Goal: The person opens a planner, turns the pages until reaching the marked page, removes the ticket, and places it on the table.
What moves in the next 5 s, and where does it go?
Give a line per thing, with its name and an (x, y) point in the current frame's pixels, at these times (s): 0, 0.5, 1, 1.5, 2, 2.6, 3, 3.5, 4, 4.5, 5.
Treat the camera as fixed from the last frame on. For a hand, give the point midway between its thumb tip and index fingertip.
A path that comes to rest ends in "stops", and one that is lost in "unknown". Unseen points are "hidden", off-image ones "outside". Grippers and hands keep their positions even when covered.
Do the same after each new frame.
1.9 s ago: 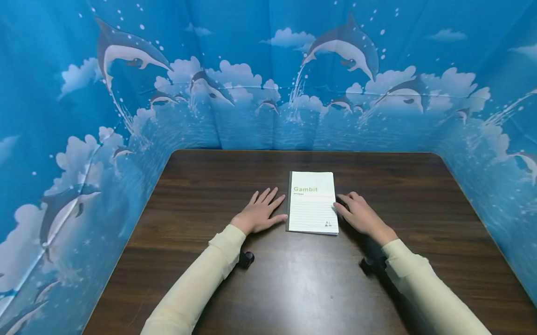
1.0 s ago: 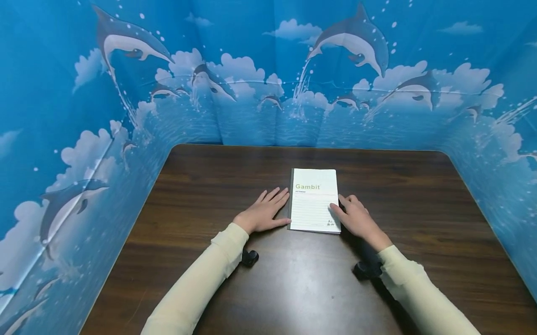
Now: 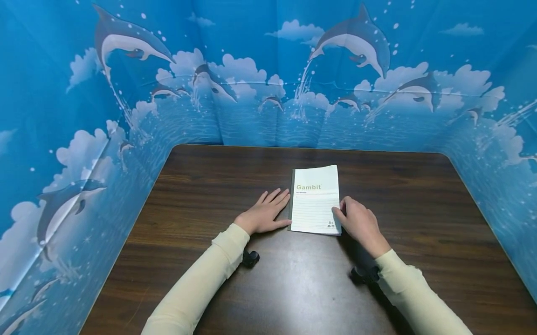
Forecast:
white Gambit notebook: (315, 199) (315, 199) (312, 197) (311, 198) (314, 198) (295, 195) (290, 197) stops
right hand: (333, 212) (331, 198) (313, 188) (301, 189) (285, 199) (273, 217) (270, 227) unknown

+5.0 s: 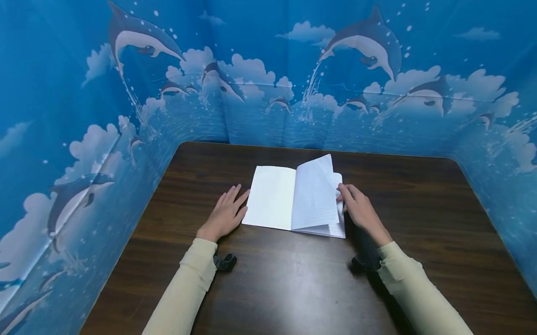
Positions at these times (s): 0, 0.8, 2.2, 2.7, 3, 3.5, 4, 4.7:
right hand: (331, 188) (332, 204) (307, 179) (295, 185) (285, 192) (272, 211) (269, 224) (330, 196)

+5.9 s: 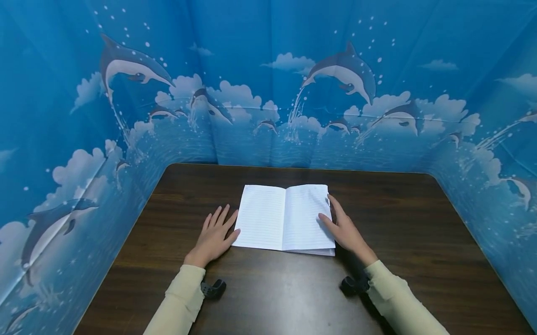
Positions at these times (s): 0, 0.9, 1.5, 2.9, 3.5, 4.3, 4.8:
right hand: (318, 205) (308, 198) (285, 205) (258, 238) (288, 214) (315, 214) (312, 217)

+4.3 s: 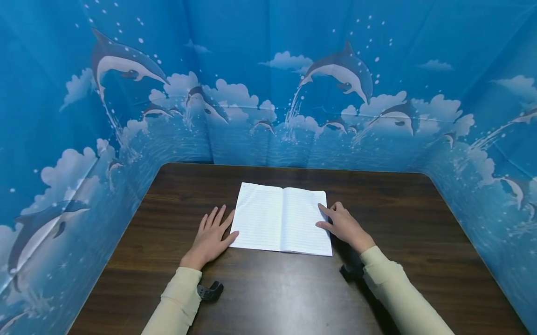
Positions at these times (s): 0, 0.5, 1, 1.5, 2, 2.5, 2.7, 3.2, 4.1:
right hand: (312, 214) (309, 216) (314, 207) (318, 209) (303, 199) (291, 201) (288, 203) (275, 214) (257, 242)

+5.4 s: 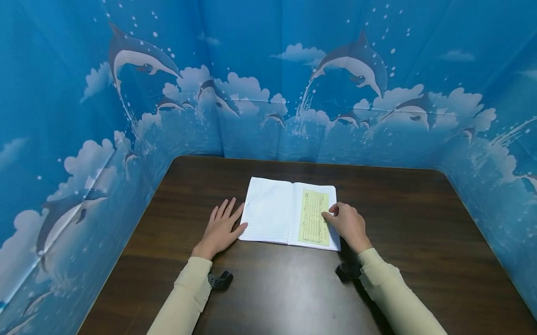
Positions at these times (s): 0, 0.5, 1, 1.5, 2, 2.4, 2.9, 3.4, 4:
white Gambit notebook: (290, 213) (290, 213) (290, 213) (290, 213) (290, 213) (290, 213) (290, 210) (292, 209) (314, 212)
pale yellow paper ticket: (315, 218) (316, 219) (319, 216) (356, 213) (368, 219) (369, 221) (368, 214) stops
left hand: (239, 213) (239, 214) (239, 213) (239, 213) (239, 212) (240, 210) (241, 197) (247, 191) (296, 185)
right hand: (321, 214) (321, 214) (326, 209) (362, 209) (376, 214) (377, 211) (332, 222) stops

